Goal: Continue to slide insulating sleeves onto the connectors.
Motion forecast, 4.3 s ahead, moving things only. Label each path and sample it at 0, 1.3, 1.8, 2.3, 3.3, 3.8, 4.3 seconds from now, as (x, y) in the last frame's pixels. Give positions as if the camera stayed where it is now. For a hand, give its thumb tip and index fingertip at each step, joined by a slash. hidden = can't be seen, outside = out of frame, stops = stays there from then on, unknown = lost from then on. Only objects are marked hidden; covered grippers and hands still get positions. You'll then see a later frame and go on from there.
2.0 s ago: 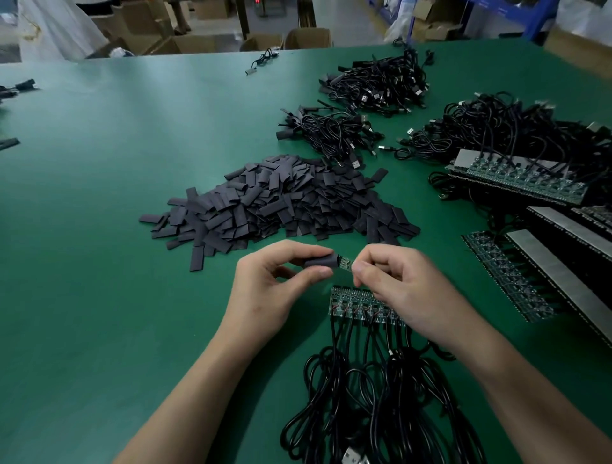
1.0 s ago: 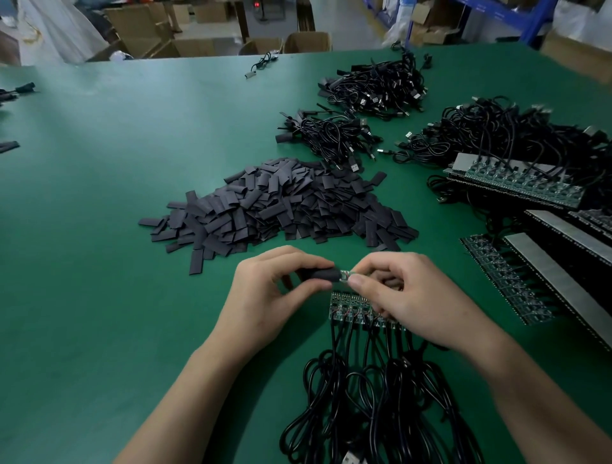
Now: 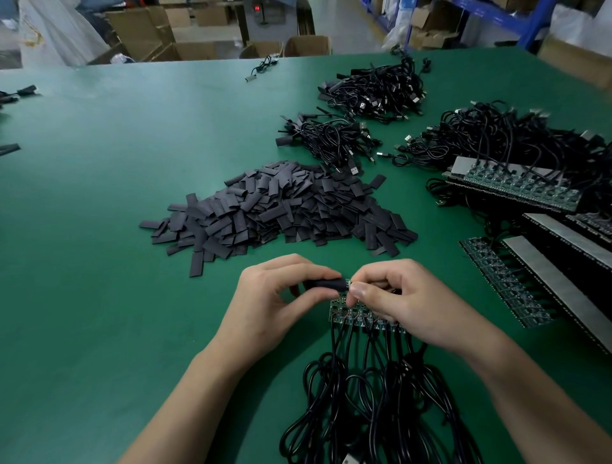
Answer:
black cable with small circuit connector: (352, 286) (351, 287) (345, 281) (352, 85) hidden hidden hidden
dark insulating sleeve: (327, 284) (335, 267) (317, 255) (302, 67) hidden hidden hidden
left hand: (334, 290)/(335, 274) (323, 263)/(323, 251) (303, 251)/(303, 248) (357, 307)/(341, 277) (342, 297)/(342, 297) (342, 305)/(342, 306) (339, 297)/(345, 298)
right hand: (349, 285)/(347, 306) (341, 282)/(336, 296) (340, 297)/(342, 286) (334, 97)/(344, 101) (340, 296)/(344, 300) (341, 300)/(346, 306) (342, 293)/(344, 299)

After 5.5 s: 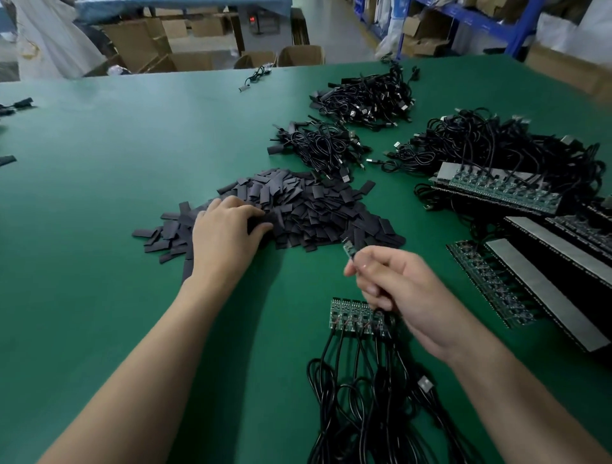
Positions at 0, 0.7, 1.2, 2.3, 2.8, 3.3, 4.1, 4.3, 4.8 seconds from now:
black cable with small circuit connector: (358, 261) (347, 270) (346, 266) (333, 286) (333, 292) (338, 295) (340, 295) (340, 297) (345, 288)
dark insulating sleeve: (262, 221) (326, 276) (312, 279) (307, 282) (309, 290) (312, 294) (313, 295) (315, 297) (321, 271)
left hand: (269, 221)/(260, 210) (320, 278)/(327, 271) (318, 287)/(316, 271) (313, 289)/(314, 274) (316, 295)/(317, 282) (323, 300)/(322, 285) (322, 298)/(322, 285) (325, 299)/(323, 286) (308, 276)/(304, 256)
right hand: (355, 257)/(347, 277) (331, 274)/(333, 286) (334, 273)/(335, 287) (335, 282)/(337, 304) (332, 288)/(340, 312) (328, 290)/(330, 309) (333, 293)/(337, 310) (332, 295)/(335, 311) (335, 281)/(326, 291)

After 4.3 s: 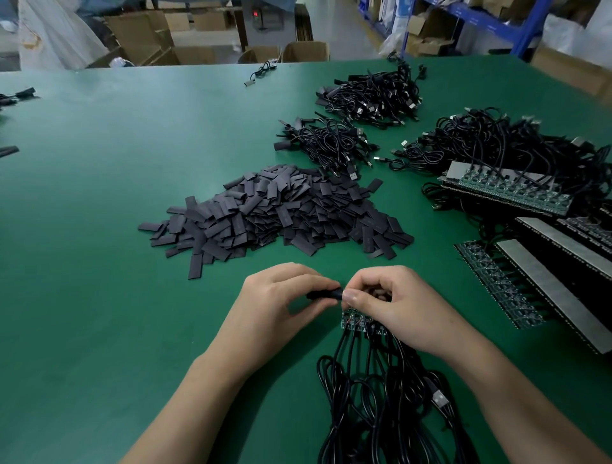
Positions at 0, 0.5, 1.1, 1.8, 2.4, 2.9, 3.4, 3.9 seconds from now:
green circuit board strip with black cables: (362, 322) (362, 322) (362, 322) (362, 322) (359, 301) (366, 295) (359, 298) (372, 295)
black cable with small circuit connector: (350, 295) (356, 286) (356, 289) (359, 187) hidden hidden hidden hidden
dark insulating sleeve: (325, 294) (332, 267) (336, 268) (309, 165) hidden hidden hidden hidden
left hand: (335, 296)/(333, 283) (319, 273)/(315, 253) (327, 268)/(324, 262) (361, 310)/(344, 278) (341, 302)/(338, 287) (339, 290)/(336, 290) (332, 291)/(335, 295) (328, 288)/(332, 289)
right hand: (342, 293)/(345, 308) (346, 278)/(336, 289) (344, 276)/(337, 287) (369, 179)/(364, 194) (357, 212)/(346, 226) (342, 289)/(341, 286) (337, 290)/(338, 293) (344, 289)/(346, 291)

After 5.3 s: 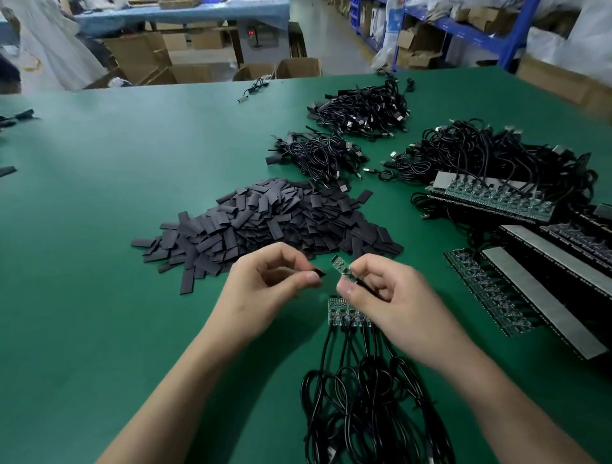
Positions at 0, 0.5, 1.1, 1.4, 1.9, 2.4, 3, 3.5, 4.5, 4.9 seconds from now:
black cable with small circuit connector: (350, 275) (344, 294) (336, 296) (336, 301) (337, 305) (338, 312) (338, 316) (340, 301) (347, 292) (348, 295)
dark insulating sleeve: (317, 273) (323, 306) (307, 292) (308, 298) (309, 304) (311, 313) (318, 313) (311, 301) (322, 283) (325, 281)
left hand: (322, 277)/(311, 275) (319, 309)/(317, 307) (314, 302)/(315, 283) (315, 307)/(316, 290) (317, 311)/(322, 295) (321, 320)/(326, 303) (328, 317)/(332, 303) (318, 305)/(321, 291) (314, 292)/(308, 265) (310, 284)/(308, 267)
right hand: (339, 284)/(345, 293) (329, 304)/(333, 302) (339, 292)/(349, 320) (336, 296)/(349, 324) (338, 300)/(349, 324) (336, 303)/(347, 325) (335, 302)/(340, 323) (344, 299)/(347, 317) (342, 290)/(339, 301) (337, 288)/(335, 300)

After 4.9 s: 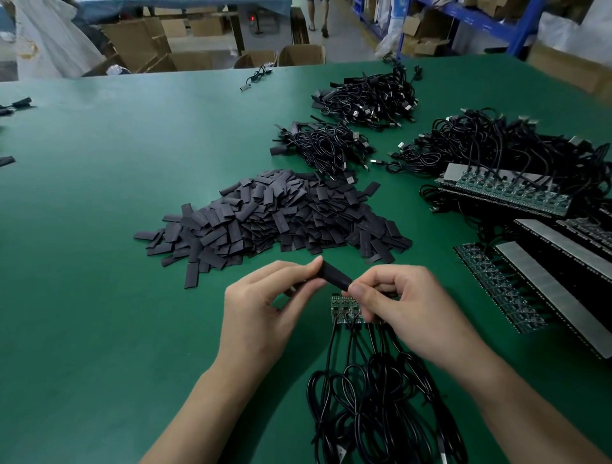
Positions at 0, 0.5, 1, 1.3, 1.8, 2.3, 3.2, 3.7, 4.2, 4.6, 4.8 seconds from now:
green circuit board strip with black cables: (354, 311) (354, 311) (354, 311) (347, 307) (352, 296) (357, 299) (355, 305) (356, 314) stops
black cable with small circuit connector: (358, 291) (342, 285) (364, 186) hidden hidden hidden hidden hidden hidden hidden hidden
dark insulating sleeve: (335, 276) (313, 260) (320, 158) hidden hidden hidden hidden hidden hidden hidden hidden
black cable with small circuit connector: hidden hidden hidden hidden hidden hidden (323, 299) (453, 279) (397, 306) (403, 311) (403, 314)
dark insulating sleeve: hidden hidden hidden hidden hidden hidden hidden hidden (287, 211) (348, 275) (346, 282)
left hand: (319, 279)/(317, 261) (297, 263)/(299, 252) (349, 309)/(331, 275) (345, 307)/(334, 297) (333, 298)/(331, 291) (327, 304)/(334, 302) (330, 289)/(325, 283) (289, 229)/(280, 198) (276, 215)/(280, 210) (328, 286)/(338, 276) (330, 295)/(337, 286)
right hand: (347, 284)/(345, 296) (346, 305)/(345, 287) (362, 192)/(361, 196) (322, 101)/(338, 109) (332, 303)/(335, 298) (334, 305)/(338, 305) (324, 310)/(323, 299) (434, 229)/(422, 252) (364, 262)/(363, 289) (365, 264)/(347, 290) (356, 277)/(357, 296)

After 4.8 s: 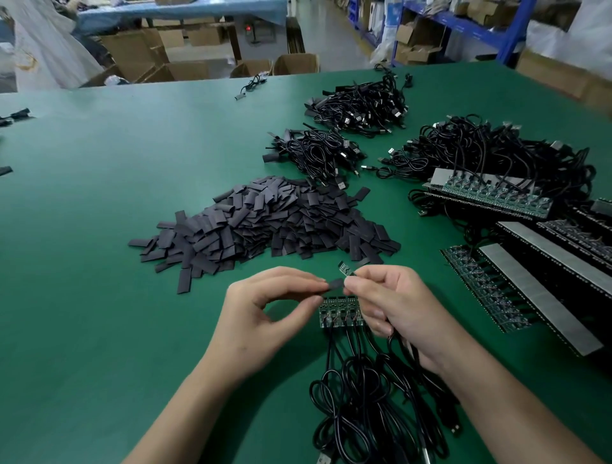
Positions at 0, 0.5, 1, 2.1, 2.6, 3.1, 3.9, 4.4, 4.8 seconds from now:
black cable with small circuit connector: (387, 316) (381, 320) (382, 330) (384, 336) (387, 339) (395, 338) (372, 305) (372, 311) (371, 313)
dark insulating sleeve: (333, 285) (316, 287) (323, 295) (324, 300) (321, 310) (311, 297) (314, 309) stops
left hand: (317, 297)/(323, 289) (320, 296)/(321, 280) (328, 305)/(327, 285) (331, 307)/(329, 290) (336, 309)/(331, 299) (323, 302)/(317, 290) (329, 312)/(320, 300) stops
right hand: (342, 280)/(344, 299) (344, 277)/(337, 297) (332, 292)/(327, 296) (335, 298)/(337, 304) (332, 305)/(334, 310) (352, 278)/(345, 311) (339, 300)/(344, 329) (338, 304)/(345, 334) (337, 308)/(341, 334)

